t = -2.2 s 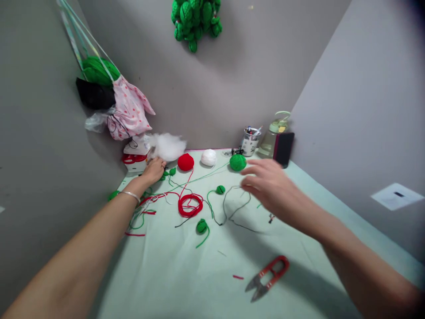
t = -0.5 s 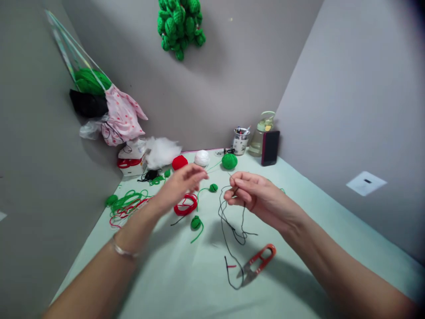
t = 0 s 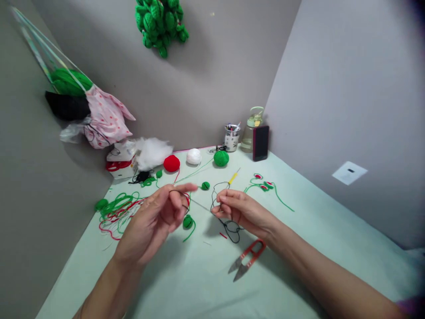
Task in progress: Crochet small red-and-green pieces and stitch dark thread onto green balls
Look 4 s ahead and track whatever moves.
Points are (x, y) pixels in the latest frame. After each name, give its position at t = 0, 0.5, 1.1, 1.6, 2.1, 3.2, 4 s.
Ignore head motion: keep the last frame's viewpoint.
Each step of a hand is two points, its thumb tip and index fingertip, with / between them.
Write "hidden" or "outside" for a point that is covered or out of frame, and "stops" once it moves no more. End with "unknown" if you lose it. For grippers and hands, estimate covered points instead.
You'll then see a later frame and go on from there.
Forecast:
dark thread with needle: (219, 217) (211, 206) (210, 212) (209, 213) (209, 214) (210, 214) (205, 221)
left hand: (169, 184)/(177, 208) (201, 219)/(210, 207) (204, 227)/(213, 206) (205, 228)/(213, 203) (203, 225)/(211, 206) (200, 227)/(211, 210) (202, 220)/(198, 230)
right hand: (219, 196)/(221, 201) (208, 222)/(210, 229) (209, 220)/(209, 231) (209, 221)/(207, 229) (210, 219)/(208, 226) (211, 213)/(212, 222) (210, 222)/(208, 228)

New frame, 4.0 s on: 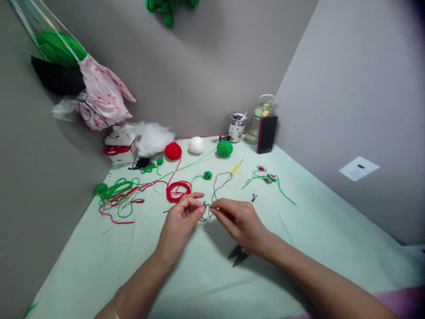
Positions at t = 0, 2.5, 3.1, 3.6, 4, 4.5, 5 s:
dark thread with needle: (209, 209) (253, 177) (216, 206) (216, 218) (219, 208) (221, 216) (218, 210)
left hand: (206, 208)/(201, 217) (93, 197)/(91, 208) (206, 214)/(204, 226) (209, 217)/(207, 228) (191, 198)/(188, 212) (213, 219)/(213, 229) (198, 201)/(199, 213)
right hand: (213, 210)/(211, 216) (386, 157)/(392, 155) (214, 202)/(216, 212) (214, 201)/(214, 209) (218, 198)/(218, 207) (220, 197)/(221, 202) (219, 198)/(216, 209)

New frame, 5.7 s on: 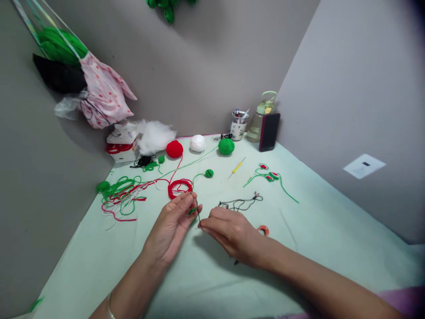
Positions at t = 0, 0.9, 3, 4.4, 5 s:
dark thread with needle: (224, 206) (221, 212) (226, 214) (217, 226) (213, 221)
small green crocheted ball: (103, 186) (103, 186) hidden (208, 205) (207, 202)
left hand: (195, 196)/(195, 198) (205, 208)/(197, 213) unknown
right hand: (206, 227)/(201, 235) (219, 201)/(216, 213) (234, 187)/(221, 189) (214, 209)/(214, 217) (215, 210)/(215, 215)

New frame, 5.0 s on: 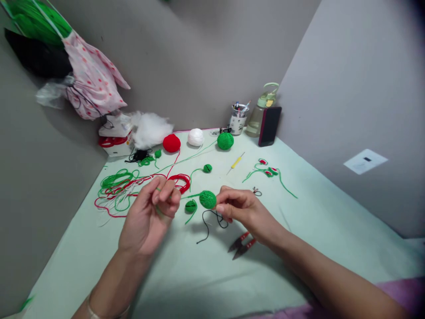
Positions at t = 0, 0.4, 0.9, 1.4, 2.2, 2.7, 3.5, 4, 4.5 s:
dark thread with needle: (212, 218) (214, 223) (219, 220) (218, 224) (221, 225) (225, 219) (222, 196) (228, 174) (212, 196)
small green crocheted ball: (208, 199) (205, 202) (209, 204) (209, 205) (210, 204) (215, 208) (202, 212) (193, 211) (199, 215)
left hand: (170, 176)/(161, 201) (208, 205)/(207, 194) (212, 207)/(210, 197) (214, 209)/(211, 200) (214, 206)/(212, 200) (220, 211)/(219, 205) (204, 196)/(212, 206) (197, 195)/(197, 211) (202, 197)/(211, 212)
right hand: (215, 206)/(215, 211) (212, 210)/(213, 213) (214, 207)/(214, 209) (211, 210)/(213, 211) (212, 211)/(210, 204) (217, 202)/(216, 205) (262, 133)/(254, 134) (260, 149)/(273, 163) (221, 185)/(212, 191)

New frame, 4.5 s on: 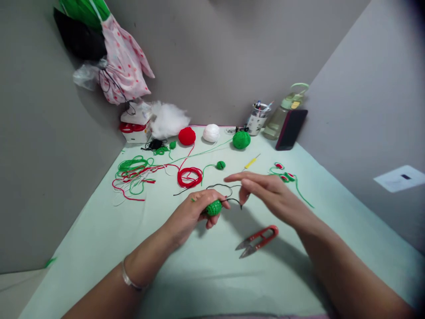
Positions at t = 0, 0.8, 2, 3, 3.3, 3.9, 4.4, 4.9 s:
dark thread with needle: (229, 191) (237, 188) (243, 204) (230, 216) (230, 216) (227, 219) (234, 215) (237, 200)
small green crocheted ball: (214, 208) (222, 201) (211, 182) (212, 184) (213, 184) (215, 188) (223, 203) (216, 208)
left hand: (219, 192)/(226, 208) (220, 190)/(231, 196) (218, 190)/(209, 177) (216, 192)/(208, 181) (217, 191)/(208, 182) (219, 193)/(214, 183) (230, 208)/(224, 197) (220, 216)/(220, 203)
right hand: (241, 182)/(229, 187) (255, 156)/(266, 169) (259, 224)/(241, 220) (228, 200)/(227, 209) (225, 201)/(225, 209) (219, 199)/(223, 200) (237, 186)/(238, 193) (310, 142)/(318, 153)

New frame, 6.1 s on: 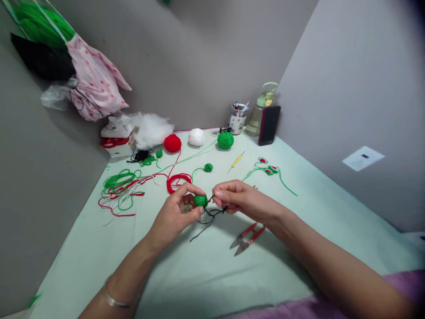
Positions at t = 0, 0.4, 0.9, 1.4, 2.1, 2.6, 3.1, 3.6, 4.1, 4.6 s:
dark thread with needle: (212, 214) (268, 169) (215, 227) (211, 233) stops
small green crocheted ball: (201, 201) (201, 207) (199, 196) (199, 198) (196, 191) stops
left hand: (203, 207)/(202, 198) (201, 214)/(204, 204) (200, 196)/(202, 186) (203, 202)/(206, 191) (195, 189)/(200, 181) (196, 192)/(200, 188) (198, 193)/(199, 187) stops
right hand: (213, 193)/(222, 206) (331, 121)/(331, 127) (237, 168)/(229, 171) (205, 199)/(205, 213) (225, 182)/(217, 190) (218, 194)/(213, 202) (213, 205)/(208, 208) (211, 206)/(208, 211) (210, 206)/(208, 211) (206, 202)/(205, 206)

